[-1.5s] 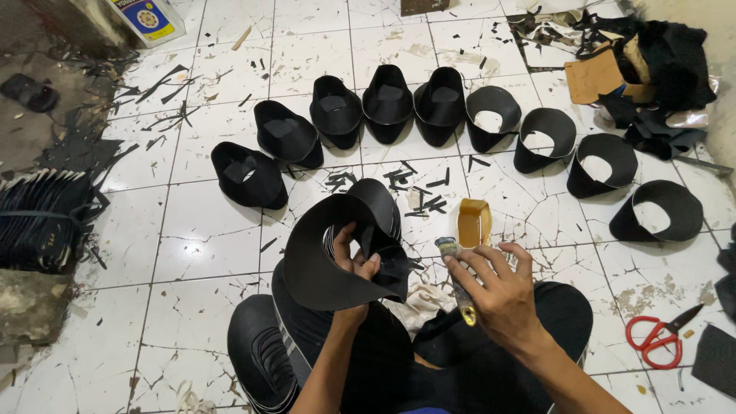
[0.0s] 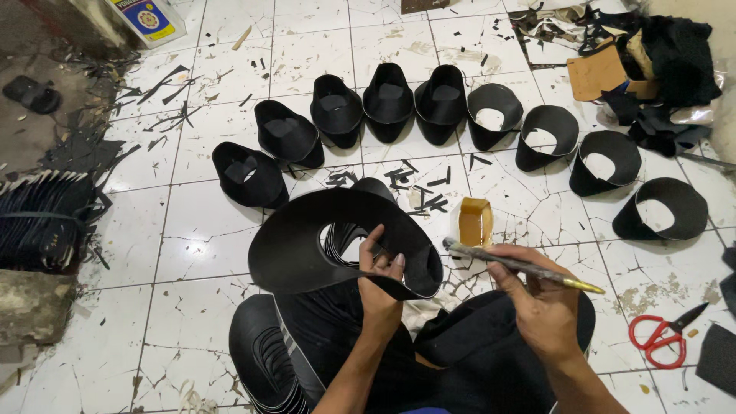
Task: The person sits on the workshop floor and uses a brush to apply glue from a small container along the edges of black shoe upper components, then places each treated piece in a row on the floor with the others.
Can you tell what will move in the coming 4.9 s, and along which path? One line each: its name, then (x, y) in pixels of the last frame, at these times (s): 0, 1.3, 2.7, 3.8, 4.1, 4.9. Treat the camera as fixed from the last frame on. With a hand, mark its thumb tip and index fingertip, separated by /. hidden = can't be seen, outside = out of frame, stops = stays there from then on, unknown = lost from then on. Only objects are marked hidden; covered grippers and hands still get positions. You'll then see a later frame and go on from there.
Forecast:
black shoe upper: (328, 244) (331, 287) (403, 301) (419, 316) (380, 330) (405, 316)
glue brush with yellow end: (523, 267) (480, 232) (466, 259) (496, 224) (476, 226) (488, 258)
left hand: (404, 261)/(386, 231) (403, 279)/(399, 288) (397, 262)/(404, 262) (390, 258)/(383, 236) (388, 262)/(379, 245) (395, 267)/(392, 248)
right hand: (482, 269)/(482, 250) (471, 237)/(478, 235) (451, 274)/(451, 267) (478, 239)/(476, 234) (467, 233)/(475, 230) (458, 263)/(458, 251)

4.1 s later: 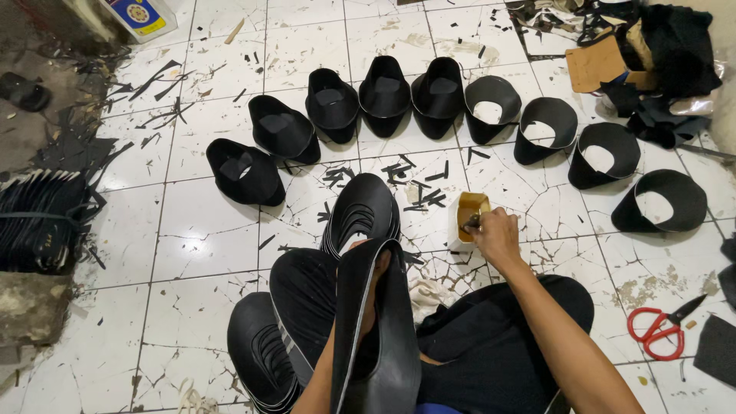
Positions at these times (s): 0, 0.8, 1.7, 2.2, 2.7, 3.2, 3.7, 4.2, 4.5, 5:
black shoe upper: (379, 328) (404, 312) (390, 298) (407, 318) (415, 314) (401, 295) (393, 290) (384, 284) (401, 289) (388, 271)
glue brush with yellow end: (475, 221) (488, 254) (504, 252) (492, 254) (466, 238) (487, 254) (492, 254) (497, 255) (500, 255) (489, 266)
left hand: (387, 258)/(378, 241) (393, 264)/(391, 245) (368, 241)/(367, 232) (419, 276)/(410, 285) (423, 276)/(424, 278) (397, 259)/(398, 257) (397, 262)/(389, 253) (393, 273)/(396, 268) (410, 276)/(414, 273) (396, 264)/(403, 264)
right hand: (466, 228)/(474, 224) (458, 259)/(458, 247) (469, 268)/(464, 249) (465, 260)/(469, 234) (446, 252)/(446, 239) (481, 267)/(478, 256) (730, 290)/outside (710, 270)/(712, 257) (471, 261)/(468, 248) (460, 276)/(461, 262)

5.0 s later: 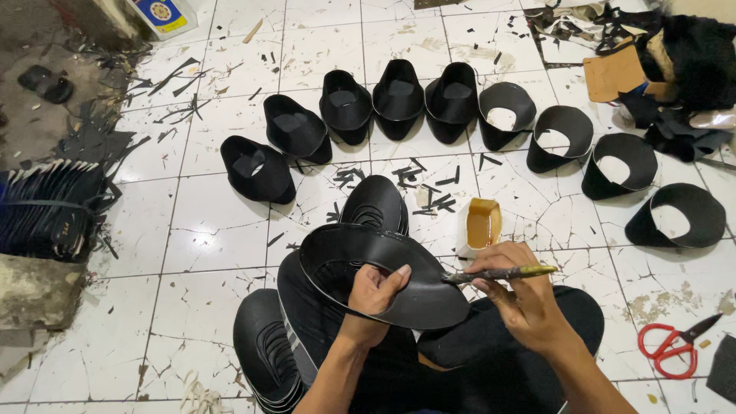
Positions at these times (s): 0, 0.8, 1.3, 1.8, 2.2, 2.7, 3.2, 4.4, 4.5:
black shoe upper: (397, 274) (360, 286) (373, 289) (375, 299) (404, 313) (397, 297) (386, 288) (400, 284) (417, 293)
glue brush with yellow end: (500, 274) (490, 219) (485, 232) (486, 257) (492, 253) (495, 256) (508, 262) (512, 291) (513, 285)
left hand: (406, 268)/(412, 268) (393, 279)/(391, 300) (407, 284)/(403, 308) (391, 267)/(393, 296) (423, 281)/(423, 280) (409, 270)/(411, 276) (427, 277)/(416, 285) (406, 244)/(402, 267) (412, 247)/(412, 259)
right hand: (471, 282)/(472, 268) (481, 233)/(487, 228) (467, 244)/(466, 234) (471, 272)/(466, 262) (470, 261)/(470, 248) (479, 265)/(475, 257) (481, 264)/(482, 249) (477, 292)/(479, 279) (481, 284)/(482, 271)

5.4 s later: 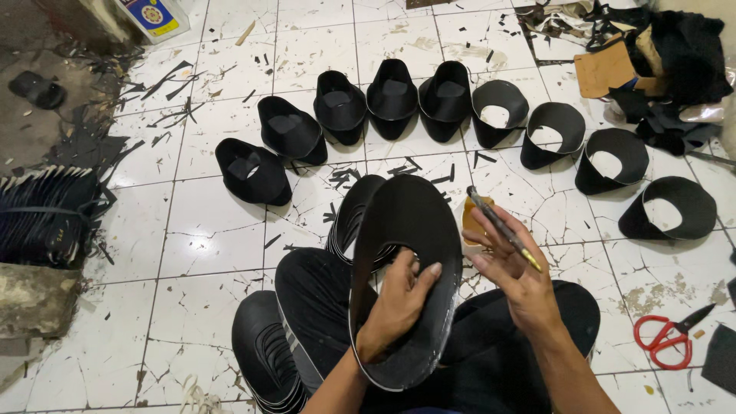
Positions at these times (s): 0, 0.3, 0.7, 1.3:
black shoe upper: (405, 276) (491, 257) (488, 259) (493, 280)
glue brush with yellow end: (504, 229) (576, 201) (568, 203) (586, 206)
left hand: (436, 271)/(422, 277) (353, 221)/(357, 201) (641, 408)/(641, 390) (402, 269)/(421, 260)
right hand: (477, 261)/(492, 214) (513, 238)/(575, 174) (513, 235)/(578, 179) (536, 240)/(584, 181)

